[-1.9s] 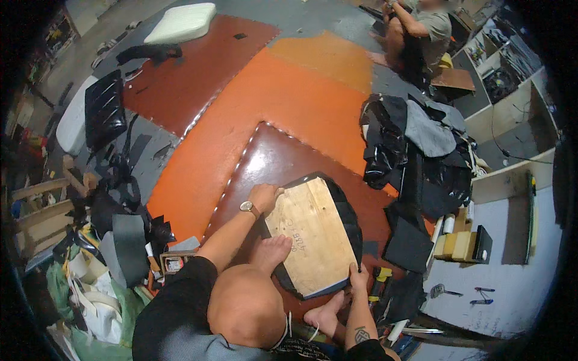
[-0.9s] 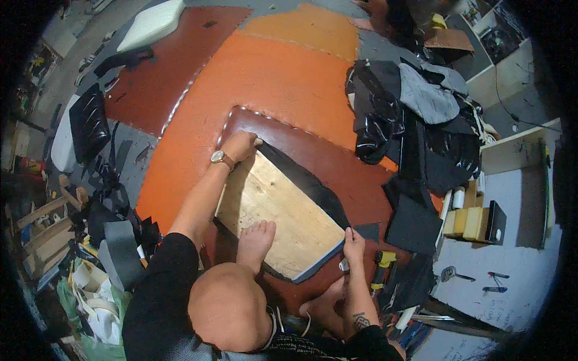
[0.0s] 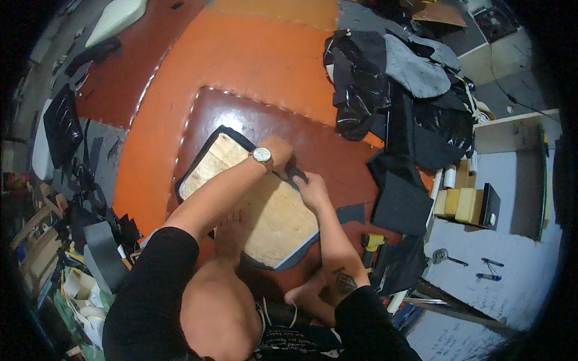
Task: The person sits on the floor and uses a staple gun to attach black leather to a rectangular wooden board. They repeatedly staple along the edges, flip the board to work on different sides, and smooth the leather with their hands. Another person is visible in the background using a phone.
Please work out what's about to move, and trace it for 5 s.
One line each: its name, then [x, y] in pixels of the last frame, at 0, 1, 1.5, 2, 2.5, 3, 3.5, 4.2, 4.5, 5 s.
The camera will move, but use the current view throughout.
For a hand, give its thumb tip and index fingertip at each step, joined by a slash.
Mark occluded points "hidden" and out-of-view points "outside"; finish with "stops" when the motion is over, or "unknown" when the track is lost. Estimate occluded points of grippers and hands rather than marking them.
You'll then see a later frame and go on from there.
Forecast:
wooden board with black leather cover: [257, 203] [247, 202] [237, 204] [236, 201] [242, 198] [251, 198] [247, 198] stops
yellow pneumatic staple gun: [371, 246] [373, 240] [379, 246] [314, 189] [360, 181] [359, 195] [359, 195] [357, 196] [350, 222] [355, 194]
left hand: [281, 173]/[286, 161] [275, 212]/[283, 190] [276, 211]/[284, 192] [276, 212]/[285, 196] [286, 212]/[286, 184] [308, 215]/[321, 208] [305, 228]/[322, 216] [301, 230]/[317, 218] [300, 230]/[316, 218] [300, 213]/[311, 194]
right hand: [294, 178]/[296, 174] [367, 228]/[377, 224] [366, 239]/[376, 229] [325, 190]/[307, 178] [359, 196]/[364, 173] [322, 223]/[334, 220] [325, 230]/[329, 231] [358, 211]/[361, 187] [358, 231]/[344, 213] [349, 209]/[358, 185]

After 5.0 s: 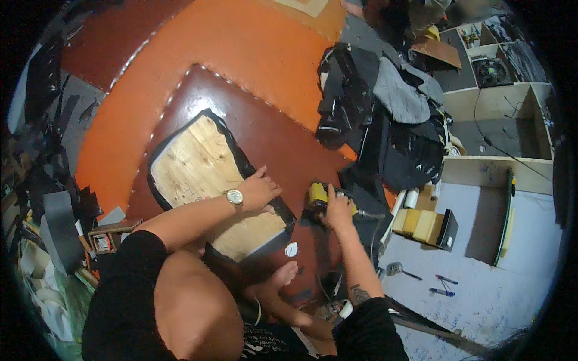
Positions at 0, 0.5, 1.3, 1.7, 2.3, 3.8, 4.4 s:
wooden board with black leather cover: [217, 185] [215, 184] [216, 185] [215, 184] [213, 185] [220, 198] [220, 198]
yellow pneumatic staple gun: [323, 199] [323, 201] [316, 199] [321, 218] [306, 215] [318, 195] [318, 195]
small white paper scrap: [291, 249] [291, 249] [291, 249] [291, 249] [291, 249] [289, 230] [281, 234]
left hand: [268, 210]/[281, 193] [266, 211]/[279, 203] [257, 225]/[277, 208] [259, 224]/[278, 209] [257, 216]/[278, 192] [86, 212]/[85, 201] [263, 269]/[271, 232]
right hand: [316, 212]/[327, 191] [286, 211]/[290, 211] [316, 213]/[324, 187] [330, 219]/[315, 209] [314, 208]/[305, 205] [289, 228]/[299, 218] [276, 236]/[280, 230]

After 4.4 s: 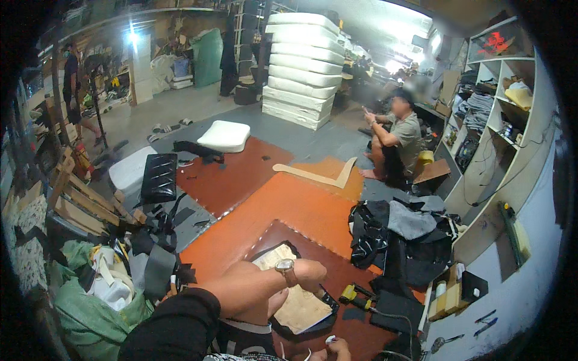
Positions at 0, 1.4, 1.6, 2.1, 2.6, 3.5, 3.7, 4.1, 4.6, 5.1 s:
small white paper scrap: [331, 340] hidden hidden hidden hidden hidden hidden hidden [348, 340] [348, 340]
left hand: [319, 294]/[323, 281] [337, 312]/[351, 301] [335, 310]/[347, 301] [303, 231]/[309, 220] [284, 263]/[279, 260] [302, 253]/[301, 252] [308, 257]/[294, 264] [306, 259]/[299, 272] [302, 259]/[296, 269] [297, 263]/[290, 274]
right hand: [327, 339]/[330, 337] [324, 318]/[337, 312] [323, 320]/[337, 313] [336, 329]/[353, 325] [326, 312]/[337, 308] [301, 272]/[304, 269] [302, 271]/[302, 269] [303, 273]/[302, 265] stops

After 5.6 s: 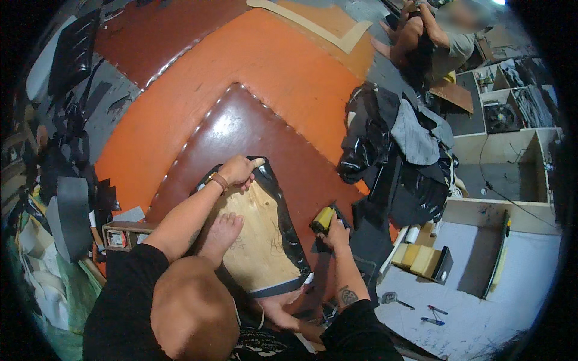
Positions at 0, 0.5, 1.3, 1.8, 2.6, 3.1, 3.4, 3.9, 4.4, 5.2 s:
wooden board with black leather cover: [255, 230] [243, 226] [257, 224] [262, 225] [257, 225] [247, 225] stops
yellow pneumatic staple gun: [326, 221] [297, 177] [326, 192] [326, 192] [323, 189] [318, 197] [310, 211] [331, 217] [326, 247] [304, 219]
left hand: [262, 161]/[251, 179] [262, 160]/[252, 182] [270, 198]/[276, 178] [267, 204]/[283, 202] [264, 221]/[277, 205] [266, 221]/[278, 208] [266, 220]/[277, 209] [278, 216]/[295, 207] [272, 232]/[291, 220] [256, 240]/[275, 226]
right hand: [325, 231]/[336, 211] [306, 186]/[292, 166] [293, 209]/[313, 193] [280, 210]/[289, 212] [316, 200]/[323, 189] [316, 213]/[327, 189] [322, 220]/[306, 201] [339, 232]/[330, 210] [337, 255]/[324, 237] [319, 226]/[311, 213]

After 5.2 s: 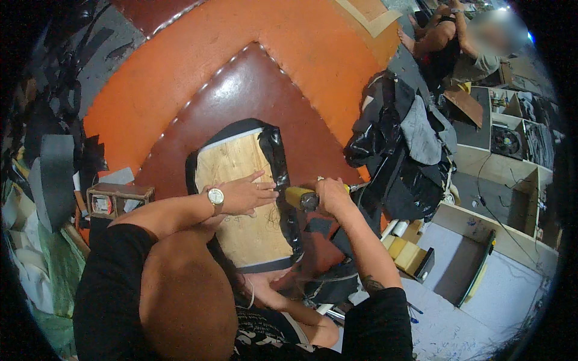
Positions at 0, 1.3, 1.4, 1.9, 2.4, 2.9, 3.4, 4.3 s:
wooden board with black leather cover: [246, 197] [245, 197] [244, 197] [245, 198] [248, 199] [277, 166] [232, 116] [223, 152]
yellow pneumatic staple gun: [307, 198] [303, 167] [303, 167] [305, 149] [344, 173] stops
left hand: [252, 212]/[273, 200] [251, 188]/[269, 162] [252, 188]/[269, 163] [253, 187]/[265, 167] [216, 169]/[216, 155] [230, 112]/[223, 91] [174, 60]/[161, 50] [191, 83]/[177, 66]
right hand: [320, 206]/[312, 192] [316, 177]/[308, 159] [315, 176]/[307, 157] [312, 165]/[307, 144] [319, 178]/[337, 172] [320, 179]/[328, 173] [238, 185]/[238, 186] [258, 196]/[287, 186]

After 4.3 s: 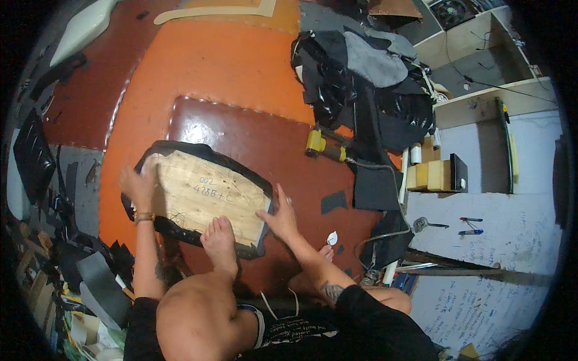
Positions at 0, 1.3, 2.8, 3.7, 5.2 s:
wooden board with black leather cover: [204, 197] [194, 201] [225, 205] [235, 209] [236, 209]
yellow pneumatic staple gun: [324, 145] [315, 140] [297, 161] [297, 161] [244, 151]
left hand: [150, 164]/[134, 160] [259, 215]/[266, 193] [185, 168]/[179, 160] [228, 138]/[219, 161] [219, 148]/[218, 161]
right hand: [259, 210]/[277, 186] [321, 152]/[324, 135] [285, 216]/[293, 200] [234, 160]/[229, 148] [266, 152]/[248, 140]

